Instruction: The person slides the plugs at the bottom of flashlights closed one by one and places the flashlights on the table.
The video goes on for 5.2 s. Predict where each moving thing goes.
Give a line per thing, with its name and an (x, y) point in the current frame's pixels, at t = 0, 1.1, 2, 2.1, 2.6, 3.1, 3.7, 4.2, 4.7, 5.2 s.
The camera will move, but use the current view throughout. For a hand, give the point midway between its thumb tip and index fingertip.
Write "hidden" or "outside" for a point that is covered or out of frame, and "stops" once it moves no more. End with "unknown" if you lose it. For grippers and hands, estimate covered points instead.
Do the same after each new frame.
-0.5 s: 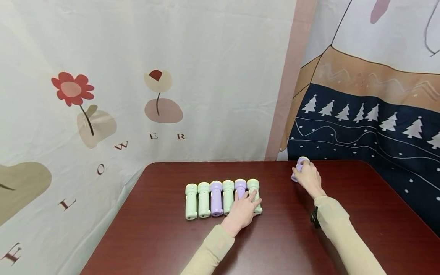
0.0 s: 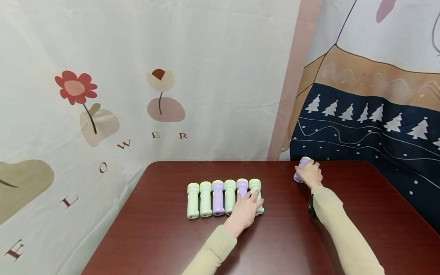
purple flashlight with yellow rim: (302, 170) (302, 169) (303, 171) (303, 172) (302, 172) (300, 172) (293, 174) (287, 181) (283, 186) (282, 187)
right hand: (299, 165) (299, 168) (298, 172) (298, 171) (299, 170) (297, 169) (290, 171) (284, 177) (280, 182) (278, 183)

